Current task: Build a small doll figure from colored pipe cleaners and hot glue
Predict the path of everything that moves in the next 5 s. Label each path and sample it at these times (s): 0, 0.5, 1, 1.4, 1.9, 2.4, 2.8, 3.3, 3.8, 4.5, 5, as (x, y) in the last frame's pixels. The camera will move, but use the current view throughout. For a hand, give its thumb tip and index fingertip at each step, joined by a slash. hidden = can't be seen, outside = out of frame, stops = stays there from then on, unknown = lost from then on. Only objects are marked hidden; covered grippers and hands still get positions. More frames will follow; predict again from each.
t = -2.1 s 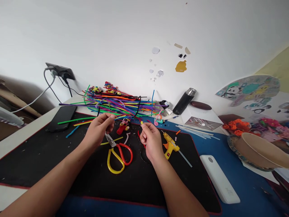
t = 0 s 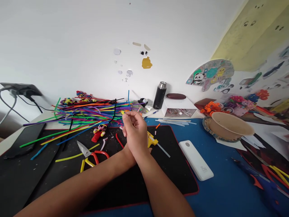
yellow hot glue gun: (151, 140) (139, 127) (121, 107) (85, 114) (82, 119) (86, 120) (88, 121) (85, 121) (85, 122) (83, 121) (72, 110)
small yellow pipe cleaner piece: (123, 113) (122, 114) (114, 118) (110, 120) (114, 119) (113, 118) (114, 118) (115, 119) (114, 118) (114, 118) (107, 122)
right hand: (125, 113)/(125, 116) (121, 114)/(123, 118) (114, 118)/(116, 122) (110, 121)/(112, 125) (113, 119)/(119, 126) (112, 120)/(121, 130) (114, 120)/(117, 127) (114, 120)/(117, 127) (113, 121)/(115, 125) (113, 120)/(116, 127) (106, 123)/(111, 126)

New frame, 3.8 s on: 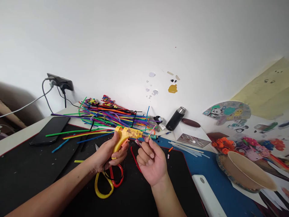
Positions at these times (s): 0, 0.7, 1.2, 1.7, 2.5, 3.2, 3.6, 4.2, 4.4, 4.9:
yellow hot glue gun: (125, 134) (124, 133) (117, 120) (152, 134) (166, 162) stops
small yellow pipe cleaner piece: (149, 137) (149, 136) (143, 139) (125, 154) (131, 150) (136, 142) (133, 143) (139, 140) stops
left hand: (119, 130)/(123, 150) (117, 129)/(123, 150) (117, 121)/(119, 131) (150, 142)/(149, 137) (148, 157)/(150, 145) (117, 142)/(117, 135) (117, 143)/(117, 134) (120, 140)/(120, 139) (121, 143)/(123, 139) (126, 146)/(125, 141)
right hand: (149, 140)/(148, 143) (150, 139)/(147, 145) (145, 140)/(143, 143) (126, 158)/(126, 158) (133, 151)/(132, 151) (137, 143)/(136, 147) (134, 144)/(134, 148) (140, 141)/(139, 145) stops

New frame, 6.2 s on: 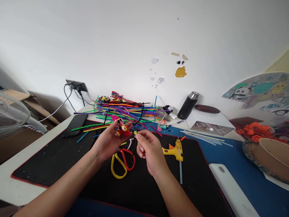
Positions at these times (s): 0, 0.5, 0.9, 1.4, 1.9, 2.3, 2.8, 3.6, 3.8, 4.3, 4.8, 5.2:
small yellow pipe cleaner piece: (135, 133) (130, 138) (131, 136) (131, 137) (132, 136) (132, 136) (132, 137) hidden hidden hidden hidden hidden
left hand: (118, 121)/(124, 123) (122, 122)/(126, 124) (127, 124)/(130, 125) (130, 124)/(131, 125) (130, 125)/(130, 127) (131, 125)/(131, 126) stops
right hand: (136, 133)/(137, 137) (130, 137)/(132, 142) (132, 137)/(133, 141) (132, 136)/(133, 141) (131, 136)/(134, 140) (131, 136)/(134, 140) (131, 136)/(134, 142) (133, 139)/(135, 144) (133, 139)/(135, 144) (133, 139)/(135, 143) (132, 137)/(135, 143) (133, 136)/(136, 142)

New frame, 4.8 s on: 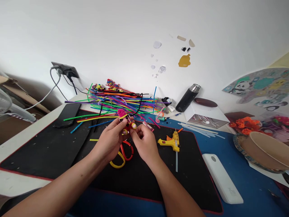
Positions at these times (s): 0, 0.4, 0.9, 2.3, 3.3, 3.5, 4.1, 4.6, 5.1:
left hand: (131, 118)/(131, 120) (132, 119)/(131, 119) (131, 118)/(130, 119) (129, 116)/(130, 117) (131, 117)/(130, 117) (131, 117)/(130, 118) (131, 117)/(130, 118) (129, 115)/(128, 115) (127, 114)/(127, 115)
right hand: (130, 129)/(134, 135) (132, 128)/(135, 134) (130, 128)/(135, 135) (133, 128)/(134, 128) stops

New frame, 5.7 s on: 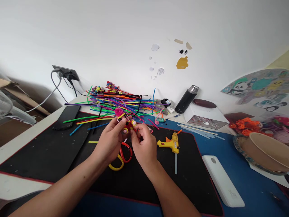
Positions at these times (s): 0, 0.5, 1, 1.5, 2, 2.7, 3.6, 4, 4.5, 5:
red pipe cleaner doll with pink hat: (126, 122) (127, 123) (127, 123) (124, 120) (128, 119) (135, 137) (144, 136) (144, 137) stops
small yellow pipe cleaner piece: (131, 128) (130, 127) (129, 126) (128, 125) (129, 125) (131, 144) (141, 143) (142, 145) stops
left hand: (129, 117)/(129, 117) (129, 118)/(129, 117) (130, 118)/(129, 118) (126, 114)/(125, 116) (128, 113)/(131, 116) (139, 128)/(140, 134) (141, 142)/(145, 135) (144, 146)/(147, 137) stops

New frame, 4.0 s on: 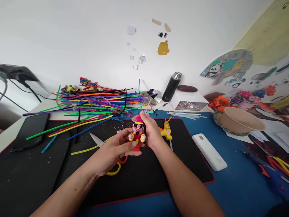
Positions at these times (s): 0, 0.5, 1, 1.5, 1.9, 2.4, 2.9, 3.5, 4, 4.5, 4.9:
left hand: (140, 142)/(141, 132) (140, 142)/(140, 133) (140, 143)/(140, 133) (143, 146)/(140, 134) (144, 147)/(139, 136) (143, 147)/(139, 136) (140, 145)/(139, 135) (141, 146)/(138, 136) (142, 146)/(139, 137) (140, 148)/(138, 137) (140, 145)/(139, 134)

